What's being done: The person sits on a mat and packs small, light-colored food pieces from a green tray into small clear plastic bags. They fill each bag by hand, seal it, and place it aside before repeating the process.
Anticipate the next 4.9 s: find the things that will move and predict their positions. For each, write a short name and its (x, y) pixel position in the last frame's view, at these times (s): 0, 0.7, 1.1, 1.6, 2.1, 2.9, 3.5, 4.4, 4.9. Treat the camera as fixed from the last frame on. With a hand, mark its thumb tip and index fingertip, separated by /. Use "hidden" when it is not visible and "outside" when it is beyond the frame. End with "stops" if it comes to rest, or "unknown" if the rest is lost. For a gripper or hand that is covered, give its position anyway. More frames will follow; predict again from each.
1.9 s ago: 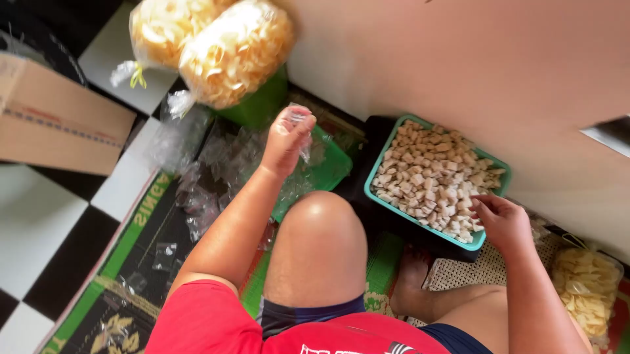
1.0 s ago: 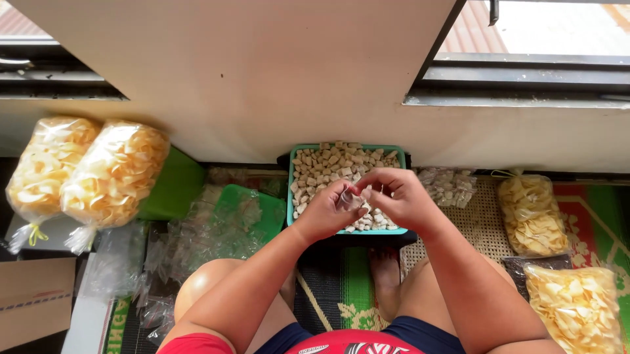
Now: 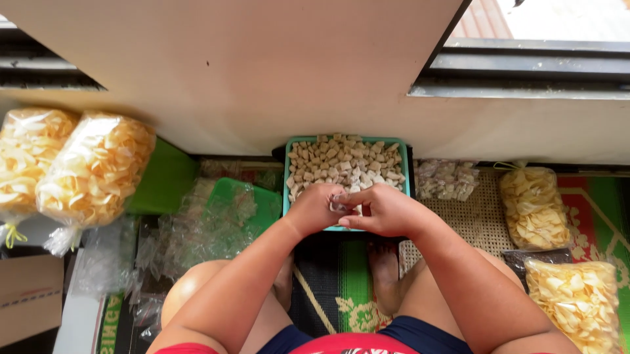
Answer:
small clear zip bag: (340, 205) (318, 180) (299, 174) (296, 183) (290, 181) (323, 192) (333, 179) stops
pale food cube: hidden hidden hidden hidden (320, 172) (324, 189) (340, 179) (329, 177) (328, 180)
left hand: (352, 212)/(343, 207) (337, 188)/(331, 179) (316, 181)/(311, 174) (313, 190)/(307, 180) (304, 187)/(298, 180) (335, 200)/(318, 190) (333, 180)/(332, 181) (336, 180)/(334, 172) (332, 177)/(333, 177)
right hand: (340, 220)/(341, 213) (381, 170)/(377, 164) (359, 181)/(358, 174) (326, 199)/(327, 193) (329, 177)/(327, 176) (333, 189)/(330, 185) (347, 184)/(344, 184) (342, 190)/(343, 180) (346, 186)/(342, 184)

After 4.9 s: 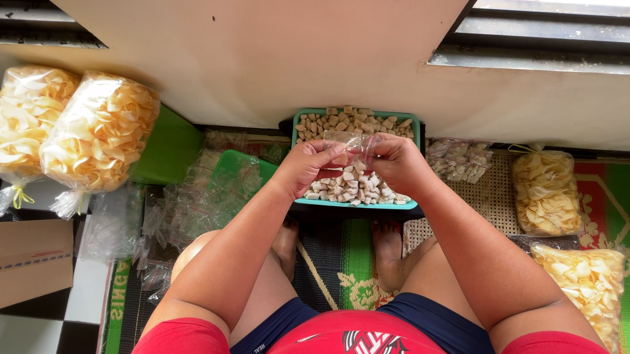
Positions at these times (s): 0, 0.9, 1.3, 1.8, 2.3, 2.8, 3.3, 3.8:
small clear zip bag: (349, 148) (336, 139) (303, 120) (300, 123) (305, 127) (325, 133) (341, 143) (339, 143)
pale food cube: (340, 150) (318, 147) (293, 134) (291, 136) (295, 141) (314, 146) hidden hidden
pale food cube: hidden hidden hidden hidden (349, 127) (359, 133) (357, 141) (348, 139)
left hand: (343, 147)/(344, 148) (330, 138)/(333, 136) (295, 119)/(300, 119) (293, 121)/(296, 123) (300, 125)/(302, 124) (320, 131)/(322, 129) (339, 144)/(340, 141) (338, 143)/(336, 141)
right hand: (358, 157)/(354, 155) (357, 146)/(356, 137) (347, 161)/(345, 156) (337, 172)/(337, 163) (354, 128)/(347, 121) (364, 134)/(364, 128) (362, 140)/(363, 133) (356, 142)/(360, 142)

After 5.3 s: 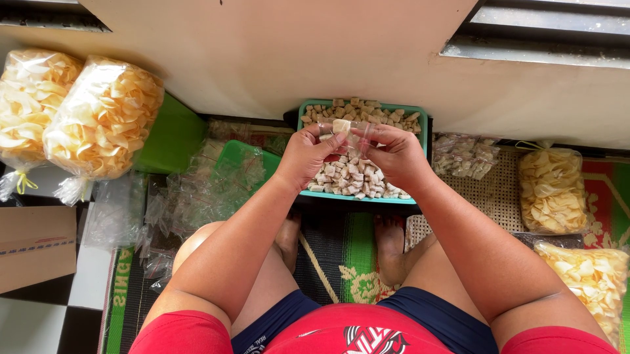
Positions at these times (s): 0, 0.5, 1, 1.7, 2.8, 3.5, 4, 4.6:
small clear zip bag: (345, 137) (346, 142) (336, 132) (302, 116) (300, 120) (319, 127) (337, 133) (344, 139)
pale food cube: (342, 127) (330, 132) (317, 124) (283, 113) (280, 116) (299, 122) (318, 125) (324, 130)
pale food cube: hidden hidden hidden hidden hidden (360, 129) (367, 130) (345, 144)
left hand: (346, 135)/(342, 130) (346, 135)/(344, 135) (330, 122)/(330, 129) (293, 107)/(299, 115) (290, 110)/(296, 117) (313, 117)/(315, 124) (332, 122)/(334, 129) (338, 128)/(338, 134)
right hand: (358, 146)/(356, 132) (357, 154)/(346, 149) (360, 137)/(356, 121) (336, 158)/(337, 157) (336, 156)/(331, 153) (361, 135)/(365, 122) (368, 138)/(372, 125) (358, 151)/(358, 139)

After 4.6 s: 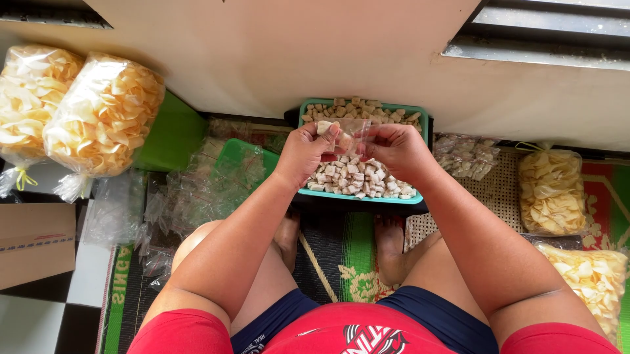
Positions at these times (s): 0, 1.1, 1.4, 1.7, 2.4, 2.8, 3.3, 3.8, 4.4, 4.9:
small clear zip bag: (344, 137) (317, 121) (309, 117) (305, 115) (298, 118) (310, 116) (340, 118) (354, 125) (365, 137) (360, 135)
pale food cube: (324, 128) (297, 114) (288, 111) (284, 109) (277, 113) (289, 110) (321, 109) (335, 116) (347, 125) (342, 126)
pale food cube: (345, 142) (316, 131) (308, 127) (304, 126) (298, 129) (309, 127) (340, 129) (351, 134) (361, 146) (356, 144)
pale food cube: hidden hidden hidden hidden hidden (343, 114) (411, 118) (386, 129) (383, 138) (375, 131)
left hand: (337, 125)/(337, 132) (309, 110)/(310, 117) (300, 106)/(302, 112) (296, 105)/(299, 111) (288, 109)/(291, 114) (302, 105)/(305, 111) (335, 105)/(334, 111) (349, 113)/(346, 120) (363, 125)/(359, 131) (359, 124)/(355, 129)
right hand: (357, 149)/(358, 137) (372, 120)/(367, 111) (341, 138)/(339, 132) (321, 144)/(325, 135) (320, 139)/(322, 133) (344, 120)/(345, 107) (411, 124)/(414, 114) (389, 137)/(393, 130) (385, 148)/(391, 142) (380, 138)/(385, 135)

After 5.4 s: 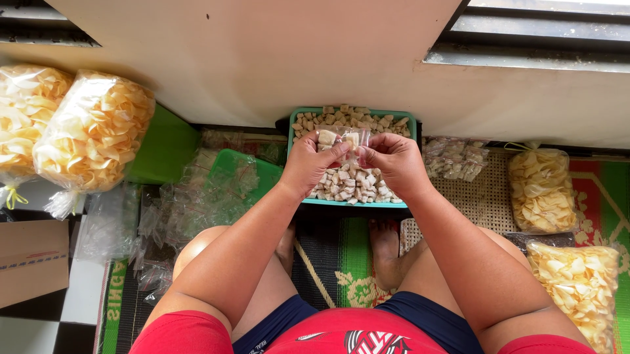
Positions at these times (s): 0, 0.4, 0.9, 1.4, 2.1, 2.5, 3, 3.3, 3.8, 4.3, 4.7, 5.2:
small clear zip bag: (344, 144) (345, 146) (345, 145) (346, 144) (346, 146) (340, 146) (306, 127) (302, 127) (299, 129) (302, 129) (314, 133) (327, 140)
pale food cube: (327, 138) (328, 141) (329, 142) (331, 140) (327, 140) (320, 139) (286, 125) (283, 125) (279, 128) (282, 127) (294, 129) (307, 133)
pale food cube: (340, 154) hidden hidden hidden hidden hidden (305, 139) (302, 138) (299, 141) (301, 140) (313, 143) (326, 148)
pale food cube: (350, 140) (351, 140) (352, 138) (352, 137) (343, 137) (337, 136) (301, 118) (297, 118) (295, 121) (297, 121) (310, 123) (324, 128)
pale food cube: hidden hidden hidden hidden hidden hidden hidden hidden hidden (334, 140) (353, 137) (355, 137)
left hand: (349, 144)/(340, 139) (350, 148)/(341, 140) (351, 150)/(344, 140) (350, 148)/(345, 138) (348, 147)/(345, 140) (342, 141)/(340, 137) (306, 123)/(304, 120) (302, 122)/(299, 119) (302, 124)/(299, 121) (304, 125)/(301, 123) (315, 127)/(312, 125) (329, 133)/(325, 129)
right hand: (358, 149)/(364, 148) (354, 151)/(362, 148) (357, 152)/(365, 147) (357, 151)/(363, 140) (357, 151)/(355, 142) (353, 151)/(350, 139) (346, 167)/(342, 159) (319, 181)/(320, 171) (316, 176)/(320, 171) (335, 145)/(338, 136) (354, 144)/(357, 131) (353, 147)/(361, 136)

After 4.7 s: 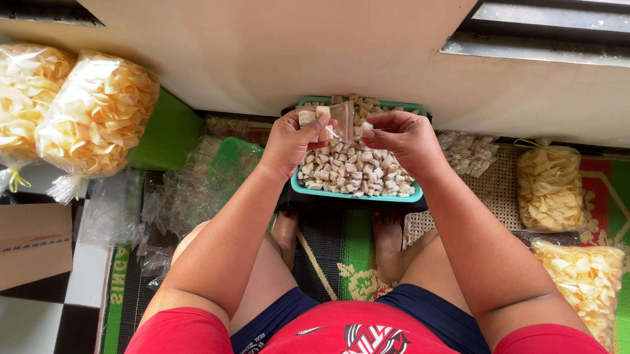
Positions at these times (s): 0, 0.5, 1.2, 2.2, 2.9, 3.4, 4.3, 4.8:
small clear zip bag: (327, 123) (339, 130) (342, 134) (337, 131) (308, 115) (306, 119) (315, 124) (334, 133)
pale food cube: (306, 118) (320, 123) (323, 127) (319, 124) (287, 111) (286, 115) (295, 118) (316, 123)
pale food cube: (326, 133) (338, 139) (339, 144) (333, 141) (307, 127) (304, 130) (312, 135) (329, 141)
pale food cube: (323, 112) (336, 118) (340, 123) (335, 120) (304, 106) (302, 109) (312, 113) (333, 122)
pale food cube: (366, 128) (368, 127) (353, 140) (346, 141) (320, 125) (318, 129) (325, 133) (343, 143)
pale food cube: hidden hidden hidden hidden hidden hidden (356, 119) (359, 132)
left hand: (328, 116)/(325, 115) (342, 123)/(338, 119) (344, 129)/(340, 125) (340, 121)/(338, 121) (307, 107)/(306, 107) (304, 111)/(304, 112) (313, 115)/(313, 117) (336, 124)/(335, 121)
right hand: (367, 135)/(371, 122) (367, 138)/(375, 127) (359, 142)/(359, 133) (362, 139)/(356, 129) (343, 148)/(344, 139) (325, 150)/(319, 148) (356, 125)/(360, 113) (361, 144)/(365, 126)

